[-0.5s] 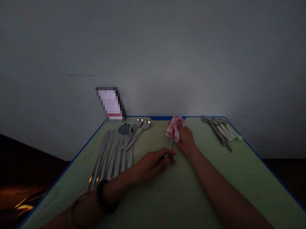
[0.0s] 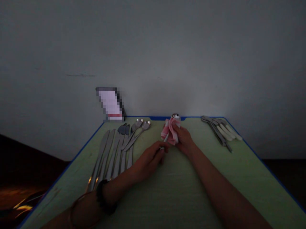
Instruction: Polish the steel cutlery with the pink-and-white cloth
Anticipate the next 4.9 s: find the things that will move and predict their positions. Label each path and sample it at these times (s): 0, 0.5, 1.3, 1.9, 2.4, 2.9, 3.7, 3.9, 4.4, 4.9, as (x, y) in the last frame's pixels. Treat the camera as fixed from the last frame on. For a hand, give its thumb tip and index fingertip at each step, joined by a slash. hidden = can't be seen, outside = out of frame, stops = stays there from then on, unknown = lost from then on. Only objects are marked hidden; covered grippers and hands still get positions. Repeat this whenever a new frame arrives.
steel spoon: (167, 137) (169, 141) (169, 141) (168, 143) (166, 136) (170, 138) (171, 139) stops
pink-and-white cloth: (171, 130) (175, 128) (173, 129) (171, 132) (171, 130) (178, 127) stops
left hand: (163, 151)/(170, 150) (161, 160)/(166, 165) (163, 158)/(167, 163) (165, 161)/(167, 168) (160, 143)/(164, 140) (164, 148)/(170, 145) (165, 151)/(168, 141) (165, 154)/(170, 143) (165, 154)/(169, 143) (165, 152)/(168, 141)
right hand: (173, 123)/(170, 126) (179, 120)/(172, 123) (178, 120)/(174, 122) (174, 121)/(166, 126) (177, 120)/(170, 123) (183, 119)/(181, 121) (182, 121)/(182, 121) (184, 120)/(183, 118) (179, 121)/(179, 123) (182, 122)/(180, 118)

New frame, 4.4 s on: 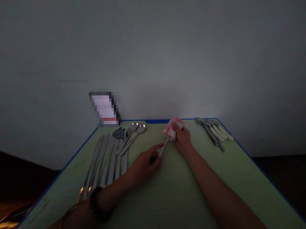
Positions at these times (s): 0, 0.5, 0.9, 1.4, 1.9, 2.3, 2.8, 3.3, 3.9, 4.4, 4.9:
steel spoon: (167, 141) (167, 141) (166, 138) (168, 140) (165, 139) (161, 132) (163, 128) (162, 135) (162, 144) stops
pink-and-white cloth: (173, 128) (174, 129) (173, 126) (174, 129) (167, 132) (160, 134) (157, 138) (160, 135) (166, 132) stops
left hand: (160, 157)/(164, 145) (161, 155)/(163, 144) (160, 153)/(163, 142) (161, 156)/(166, 144) (159, 150)/(160, 155) (156, 147)/(158, 149) (154, 149)/(156, 151) (159, 151)/(159, 155) (161, 157)/(163, 145) (158, 152)/(163, 141) (159, 153)/(162, 141)
right hand: (173, 124)/(174, 125) (177, 124)/(175, 121) (179, 121)/(172, 119) (175, 121)/(170, 123) (169, 124)/(164, 126) (161, 130)/(159, 137) (156, 134)/(156, 137) (163, 129)/(160, 136) (168, 126)/(165, 126) (167, 131)/(171, 123) (166, 128)/(169, 122)

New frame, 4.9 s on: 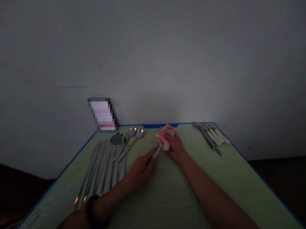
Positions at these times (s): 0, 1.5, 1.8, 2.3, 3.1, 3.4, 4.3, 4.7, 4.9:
right hand: (164, 133)/(167, 127) (163, 133)/(167, 127) (163, 133)/(166, 127) (163, 133)/(166, 128) (163, 133)/(166, 127) (163, 133)/(166, 128) (171, 127)/(165, 127) (165, 130)/(161, 130) (163, 134)/(161, 130)

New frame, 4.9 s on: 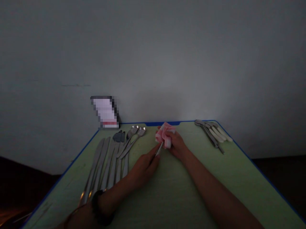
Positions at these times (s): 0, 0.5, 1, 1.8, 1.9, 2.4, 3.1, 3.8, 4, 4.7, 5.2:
steel spoon: (162, 146) (163, 145) (163, 146) (163, 146) (163, 146) (166, 145) (162, 141) (160, 140) (159, 139) (166, 145) (161, 143)
pink-and-white cloth: (165, 135) (167, 134) (167, 134) (170, 134) (170, 135) (173, 133) (165, 137) (162, 141) (161, 143) (169, 134) (166, 137)
left hand: (159, 156)/(162, 143) (160, 156)/(163, 143) (162, 158)/(165, 156) (161, 155)/(165, 153) (161, 156)/(165, 154) (161, 160)/(163, 173) (160, 154)/(160, 166) (159, 151)/(156, 164) (159, 150)/(157, 164) (163, 159)/(161, 171) (159, 151)/(164, 153)
right hand: (165, 132)/(164, 127) (173, 124)/(165, 126) (171, 126)/(164, 129) (176, 125)/(168, 128) (175, 125)/(167, 128) (179, 124)/(170, 128) (170, 127)/(162, 132) (159, 135)/(157, 135) (157, 138)/(156, 136) (176, 124)/(169, 125) (166, 131)/(166, 128)

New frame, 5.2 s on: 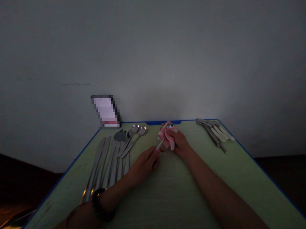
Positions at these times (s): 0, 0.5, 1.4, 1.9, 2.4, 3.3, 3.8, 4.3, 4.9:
steel spoon: (162, 142) (163, 144) (163, 144) (164, 144) (169, 145) (166, 139) (166, 140) (166, 138) (164, 136)
pink-and-white cloth: (167, 135) (170, 135) (168, 136) (170, 134) (174, 131) (172, 133) (172, 133) (169, 135) (166, 137)
left hand: (159, 150)/(165, 152) (161, 153)/(166, 153) (162, 153)/(167, 155) (162, 154)/(163, 164) (163, 159)/(164, 170) (158, 148)/(160, 156) (158, 153)/(162, 156) (160, 151)/(164, 154) (159, 149)/(161, 154)
right hand: (167, 130)/(167, 127) (170, 126)/(168, 128) (169, 127)/(163, 130) (173, 124)/(172, 123) (180, 122)/(173, 124) (176, 123)/(171, 124) (176, 122)/(171, 125) unknown

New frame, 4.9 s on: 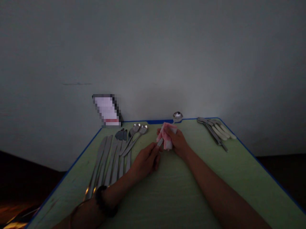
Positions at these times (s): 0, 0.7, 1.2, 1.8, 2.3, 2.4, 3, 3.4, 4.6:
steel spoon: (165, 135) (163, 130) (169, 144) (164, 145) (168, 143) (168, 142) (163, 142) (167, 152) (162, 133)
pink-and-white cloth: (166, 135) (162, 141) (171, 132) (169, 134) (173, 132) (173, 132) (166, 137) (165, 146) (201, 159)
left hand: (160, 147)/(162, 152) (160, 147)/(160, 154) (164, 156)/(159, 167) (163, 152)/(169, 150) (164, 154)/(170, 149) (164, 153)/(169, 152) (162, 150)/(164, 156) (152, 141)/(152, 149) (145, 135)/(149, 137)
right hand: (166, 128)/(161, 131) (157, 139)/(156, 133) (175, 122)/(169, 124) (171, 125)/(168, 125) (182, 122)/(172, 126) (179, 123)/(169, 128) (168, 127)/(162, 131) (162, 134)/(160, 141) (195, 150)/(195, 155)

